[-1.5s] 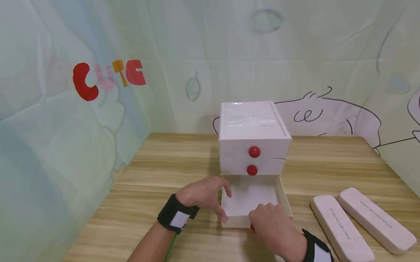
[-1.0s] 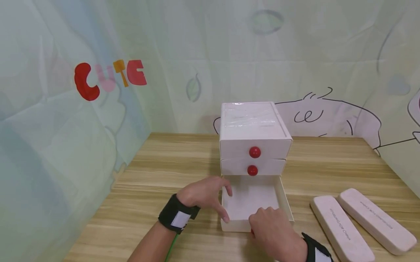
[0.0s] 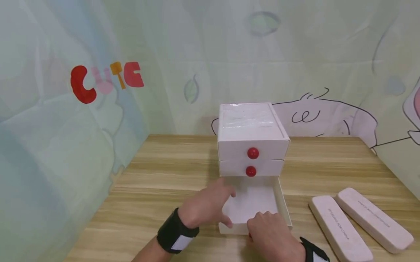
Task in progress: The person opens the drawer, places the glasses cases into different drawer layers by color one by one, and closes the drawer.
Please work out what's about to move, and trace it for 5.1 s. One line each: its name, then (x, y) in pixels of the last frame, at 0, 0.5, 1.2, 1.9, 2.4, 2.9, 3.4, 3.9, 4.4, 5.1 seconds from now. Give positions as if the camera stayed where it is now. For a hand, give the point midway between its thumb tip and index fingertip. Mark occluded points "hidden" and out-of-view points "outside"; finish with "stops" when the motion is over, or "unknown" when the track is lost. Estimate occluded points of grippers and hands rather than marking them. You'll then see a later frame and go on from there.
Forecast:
pale pink glasses case: (340, 228) (340, 228) (340, 228) (339, 228) (337, 226) (322, 207) (303, 188) (284, 180) (263, 188) (255, 195)
left hand: (226, 210) (252, 228) (255, 237) (256, 240) (256, 242) (257, 243) (255, 239) stops
right hand: (247, 234) (267, 240) (294, 219) (310, 210) (312, 208) (298, 194) (285, 183) (269, 177) (250, 187) (240, 196)

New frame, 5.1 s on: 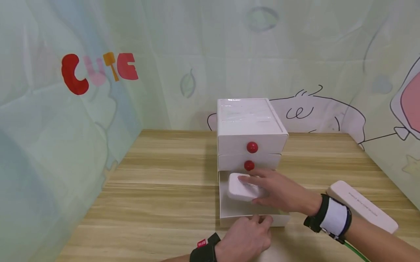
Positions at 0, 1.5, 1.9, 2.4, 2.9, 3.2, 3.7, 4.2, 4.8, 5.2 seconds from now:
pale pink glasses case: (255, 189) (247, 188) (247, 186) (247, 182) stops
right hand: (239, 190) (230, 189) (230, 188) (232, 182) (235, 177) (235, 179) (251, 184) (281, 178) (317, 189) (333, 196)

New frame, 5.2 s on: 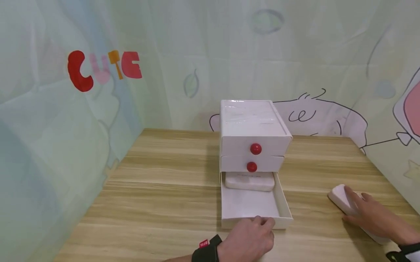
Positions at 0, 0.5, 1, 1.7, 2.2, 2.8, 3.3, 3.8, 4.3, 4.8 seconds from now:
pale pink glasses case: (364, 213) (361, 212) (359, 210) (343, 191) (322, 185) (301, 185) (278, 189) (257, 192) (251, 196) (251, 202)
right hand: (334, 199) (344, 204) (343, 206) (329, 193) (311, 189) (291, 190) (269, 193) (250, 196) (244, 199) (243, 202)

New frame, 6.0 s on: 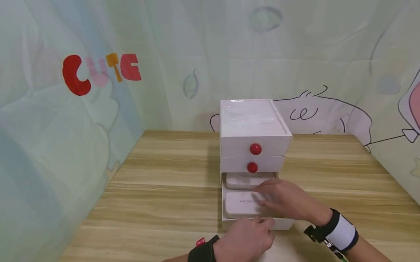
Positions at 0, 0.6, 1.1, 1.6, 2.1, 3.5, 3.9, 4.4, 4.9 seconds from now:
white drawer with red knob: (255, 202) (255, 202) (255, 201) (255, 201) (255, 201) (254, 190) (253, 188) (252, 184) (251, 181)
left hand: (257, 236) (243, 217) (209, 182) (219, 171) (217, 169) (216, 173) stops
right hand: (247, 197) (255, 209) (249, 223) (255, 231) (257, 232) (251, 216) (250, 213) (247, 206) (246, 200)

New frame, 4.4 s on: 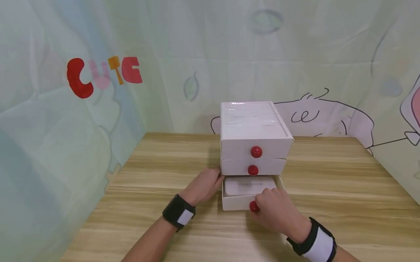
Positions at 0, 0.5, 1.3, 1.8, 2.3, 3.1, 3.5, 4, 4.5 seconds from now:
right hand: (248, 209) (246, 203) (244, 193) (247, 189) (267, 178) (265, 177) (266, 177) (268, 179) (267, 173)

